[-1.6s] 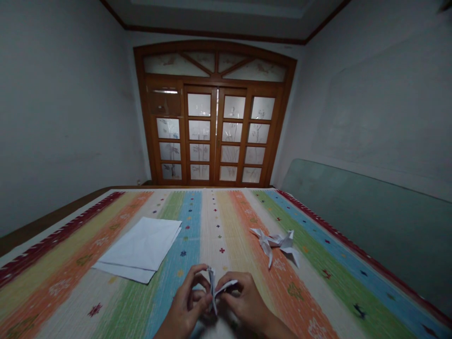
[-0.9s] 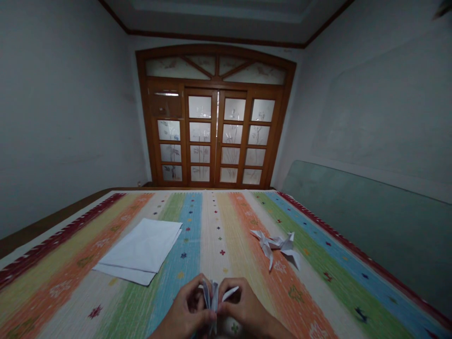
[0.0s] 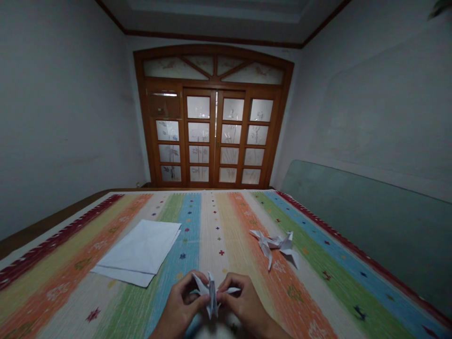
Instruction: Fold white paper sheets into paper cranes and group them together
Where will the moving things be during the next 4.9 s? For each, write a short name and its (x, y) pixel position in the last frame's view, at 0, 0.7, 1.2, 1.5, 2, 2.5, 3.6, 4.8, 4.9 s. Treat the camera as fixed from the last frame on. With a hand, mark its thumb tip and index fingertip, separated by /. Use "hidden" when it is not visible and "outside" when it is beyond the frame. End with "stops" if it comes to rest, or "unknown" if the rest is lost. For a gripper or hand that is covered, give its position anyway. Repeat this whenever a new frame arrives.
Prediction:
white paper crane: (212, 296) (210, 293) (210, 293) (210, 292) (211, 291) (215, 293) (286, 244) (282, 247) (281, 248)
left hand: (213, 296)/(207, 289) (212, 288)/(205, 293) (209, 285)/(207, 287) (208, 284)/(207, 285) (207, 284)/(206, 284) (211, 290)/(208, 276) (210, 286)/(211, 287) (212, 291)/(214, 292) (212, 290)/(213, 292)
right hand: (210, 297)/(220, 298) (211, 295)/(216, 292) (214, 293)/(216, 293) (214, 291)/(215, 292) (216, 303)/(212, 274) (222, 304)/(216, 281) (287, 248)/(286, 240) (280, 250)/(277, 238) (280, 252)/(276, 239)

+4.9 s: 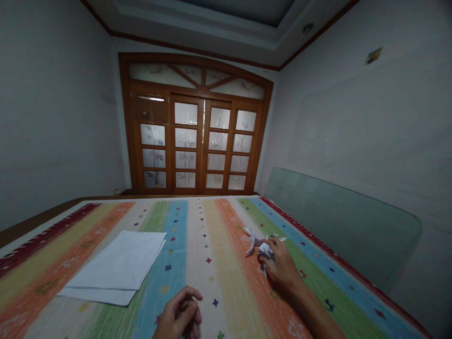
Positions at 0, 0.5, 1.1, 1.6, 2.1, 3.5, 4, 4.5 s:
left hand: (199, 301)/(200, 303) (167, 274)/(170, 272) (141, 276)/(142, 269) (142, 274)/(142, 269) (142, 273)/(142, 268) (142, 273)/(144, 268) (142, 273)/(149, 267) (143, 274)/(148, 271)
right hand: (264, 255)/(260, 243) (263, 252)/(260, 243) (265, 251)/(261, 252) (266, 239)/(266, 240) (264, 243)/(258, 235) (274, 249)/(264, 235) (275, 247)/(266, 237) (243, 261)/(232, 264)

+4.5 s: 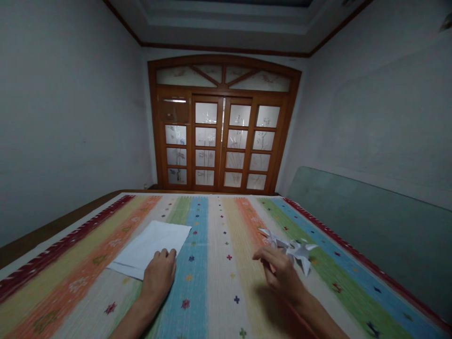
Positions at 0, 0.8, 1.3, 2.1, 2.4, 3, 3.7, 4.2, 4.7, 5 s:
white paper sheet: (153, 245) (156, 246) (218, 266) (219, 270) stops
left hand: (171, 260)/(174, 258) (168, 262)/(180, 255) (203, 294)/(213, 299) (218, 303)/(223, 272) (217, 299)/(222, 270) (214, 283)/(214, 266) (213, 264)/(212, 246) (209, 268)/(208, 248) (203, 284)/(206, 258) (203, 285)/(207, 259)
right hand: (266, 262)/(254, 263) (228, 309)/(223, 278) (245, 302)/(228, 267) (228, 298)/(222, 277) (226, 294)/(220, 269) (225, 277)/(222, 257) (226, 266)/(225, 249) (231, 260)/(233, 245) stops

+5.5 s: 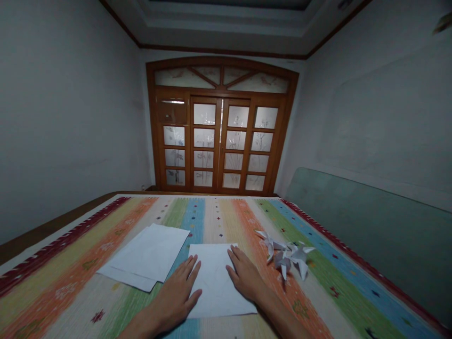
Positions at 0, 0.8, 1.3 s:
left hand: (198, 291)/(203, 264) (198, 290)/(203, 263) (200, 327)/(208, 277)
right hand: (228, 268)/(228, 252) (233, 286)/(230, 264) (244, 283)/(232, 271)

